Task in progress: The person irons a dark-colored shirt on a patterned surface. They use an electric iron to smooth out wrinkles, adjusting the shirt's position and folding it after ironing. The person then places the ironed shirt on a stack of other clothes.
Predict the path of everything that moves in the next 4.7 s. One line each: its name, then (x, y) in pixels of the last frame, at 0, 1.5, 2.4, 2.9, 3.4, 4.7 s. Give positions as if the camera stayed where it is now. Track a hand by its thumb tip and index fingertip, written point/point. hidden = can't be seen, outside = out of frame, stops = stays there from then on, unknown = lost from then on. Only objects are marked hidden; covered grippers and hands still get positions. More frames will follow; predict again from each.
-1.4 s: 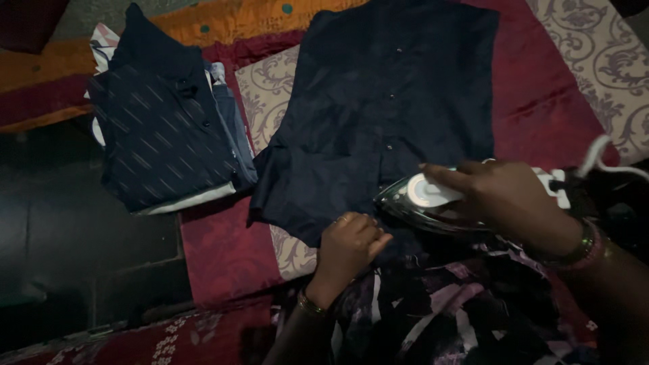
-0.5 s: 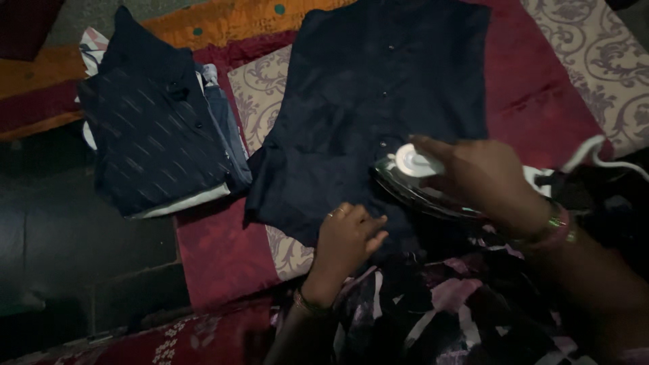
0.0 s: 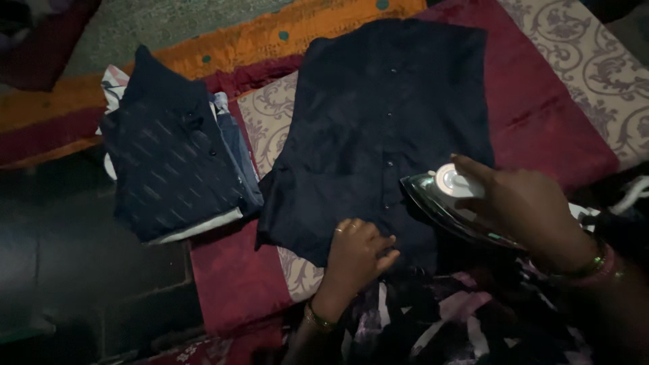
white and green electric iron: (482, 208) (433, 157) (445, 146) (472, 156) (463, 147) (479, 121)
plain dark navy button-up shirt: (385, 147) (369, 158) (380, 158) stops
left hand: (397, 256)/(392, 242) (412, 245)/(402, 206) (413, 248)/(404, 208) stops
right hand: (459, 211)/(454, 154) (407, 147)/(407, 104) (426, 143)/(415, 102) (452, 144)/(443, 102) (441, 145)/(430, 103) (467, 105)/(470, 63)

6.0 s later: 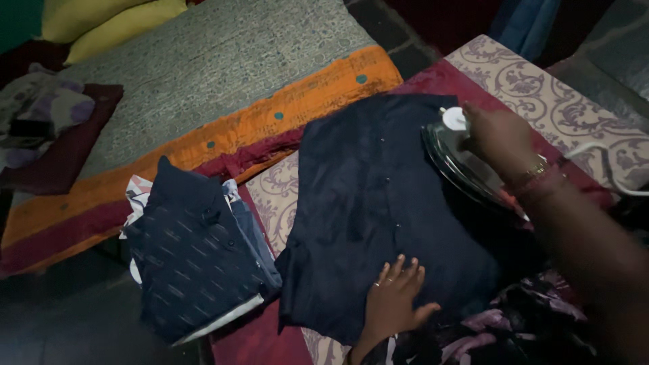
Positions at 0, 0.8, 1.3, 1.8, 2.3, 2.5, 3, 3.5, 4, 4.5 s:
white and green electric iron: (477, 160) (442, 123) (462, 152) (350, 252) (335, 263) (347, 271) (354, 276) (348, 259) (363, 234) (341, 220)
plain dark navy button-up shirt: (390, 215) (386, 219) (396, 221) (402, 215) (411, 213) (402, 218) (404, 223) (402, 216) (410, 242) (407, 231)
left hand: (438, 308)/(420, 268) (438, 314)/(424, 273) (393, 308)/(377, 284) (390, 344)/(386, 333) (390, 357)/(397, 352) (378, 364)/(386, 364) outside outside (364, 298)/(343, 291) (371, 303)/(338, 275)
right hand: (462, 145)/(463, 106) (430, 108)/(425, 73) (452, 145)/(440, 113) (337, 266)/(307, 276) (322, 307)/(299, 265) (353, 321)/(319, 295) (362, 325)/(326, 300) (337, 305)/(310, 266) (339, 255)/(327, 219) (305, 221)/(311, 197)

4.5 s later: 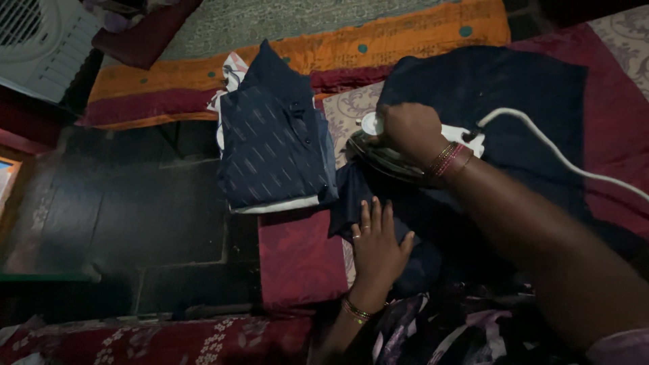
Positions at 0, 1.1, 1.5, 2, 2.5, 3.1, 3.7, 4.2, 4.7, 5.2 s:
white and green electric iron: (408, 150) (417, 128) (426, 113) (438, 79) (441, 68) (454, 116) (443, 82) (427, 125) (429, 134) (417, 121)
plain dark navy button-up shirt: (472, 177) (462, 177) (459, 170) (459, 172) (455, 167) (464, 185) (458, 172) (477, 171) (471, 180) (473, 169)
left hand: (411, 235)/(386, 202) (412, 224)/(388, 197) (434, 188)/(399, 154) (430, 192)/(400, 163) (427, 192)/(395, 157) (427, 193)/(393, 155) (411, 169)/(383, 147) (348, 149)/(342, 133) (335, 154)/(335, 133) (341, 155)/(337, 134)
right hand: (372, 141)/(385, 120) (403, 121)/(387, 99) (415, 106)/(397, 85) (423, 65)/(418, 40) (433, 51)/(431, 28) (444, 97)/(454, 67) (442, 54)/(442, 41) (418, 110)/(410, 81) (415, 124)/(397, 97) (406, 112)/(390, 85)

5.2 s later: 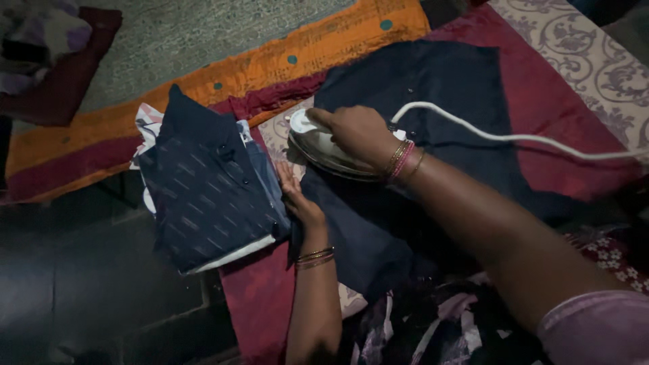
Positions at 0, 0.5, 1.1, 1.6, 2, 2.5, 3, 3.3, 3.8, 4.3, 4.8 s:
white and green electric iron: (343, 145) (403, 151) outside outside (645, 26) (628, 26) (584, 88) stops
left hand: (283, 187)/(277, 163) (290, 181)/(279, 159) (315, 168)/(307, 156) (325, 172)/(315, 160) (327, 174)/(315, 163) (332, 171)/(322, 158) (365, 284)/(375, 273) (384, 299)/(379, 270) (365, 284)/(374, 277) (356, 287)/(368, 271) (354, 288)/(366, 269)
right hand: (335, 133)/(311, 110) (403, 147)/(375, 108) (625, 71)/outside (592, 69)/(627, 62) (582, 68)/(619, 49) (566, 78)/(637, 46) (584, 138)/(639, 122) (432, 279)/(416, 262) (420, 275)/(418, 273) (434, 259)/(427, 242) (451, 267)/(453, 262)

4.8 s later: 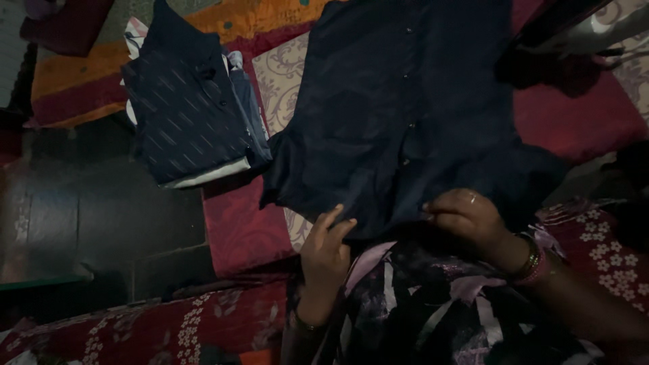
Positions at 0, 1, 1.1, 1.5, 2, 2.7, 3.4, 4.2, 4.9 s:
plain dark navy button-up shirt: (408, 122) (419, 115) (421, 111) (426, 109) (439, 112) (478, 132) (442, 161) outside (370, 131)
left hand: (334, 237)/(347, 219) (413, 239)/(396, 216) (411, 233)/(409, 232) (423, 240)/(422, 242) (419, 240)/(418, 242) (448, 232)/(456, 225) (357, 216)/(366, 201) outside (277, 221)/(285, 205)
right hand: (429, 222)/(431, 216) (415, 211)/(403, 202) (412, 214)/(398, 212) (388, 173)/(379, 151) (452, 141)/(442, 112) (534, 260)/(554, 220) (588, 244)/(563, 220) outside (415, 236)/(403, 230)

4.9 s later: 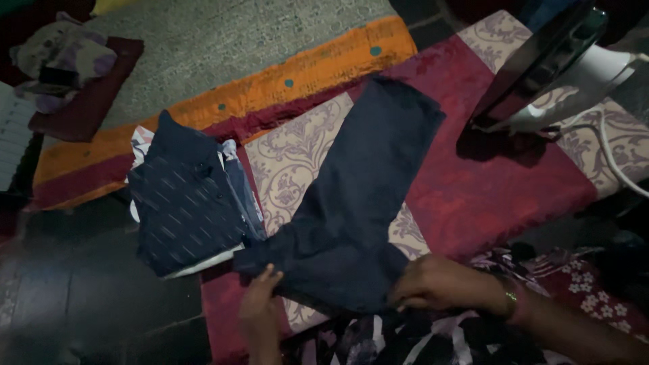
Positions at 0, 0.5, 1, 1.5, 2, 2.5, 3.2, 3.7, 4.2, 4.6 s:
plain dark navy button-up shirt: (355, 203) (344, 212) (341, 214) (390, 217) (393, 207) (390, 216) (394, 216) (389, 214) (392, 204) (405, 195)
left hand: (271, 293)/(278, 276) (270, 278)/(247, 281) (273, 271)/(260, 260) (284, 211)/(273, 194) (285, 192)/(270, 178) (283, 187)/(258, 174) (361, 199)/(347, 167) (358, 199)/(344, 167) (356, 196)/(346, 168) (361, 259)/(343, 234)
right hand: (405, 307)/(393, 300) (420, 148)/(438, 127) (407, 141)/(419, 129) (524, 208)/(530, 207) (527, 238)/(533, 217) (507, 178)/(525, 160) (546, 175)/(565, 173) (524, 175)/(530, 158) (513, 198)/(524, 195) (523, 236)/(501, 221)

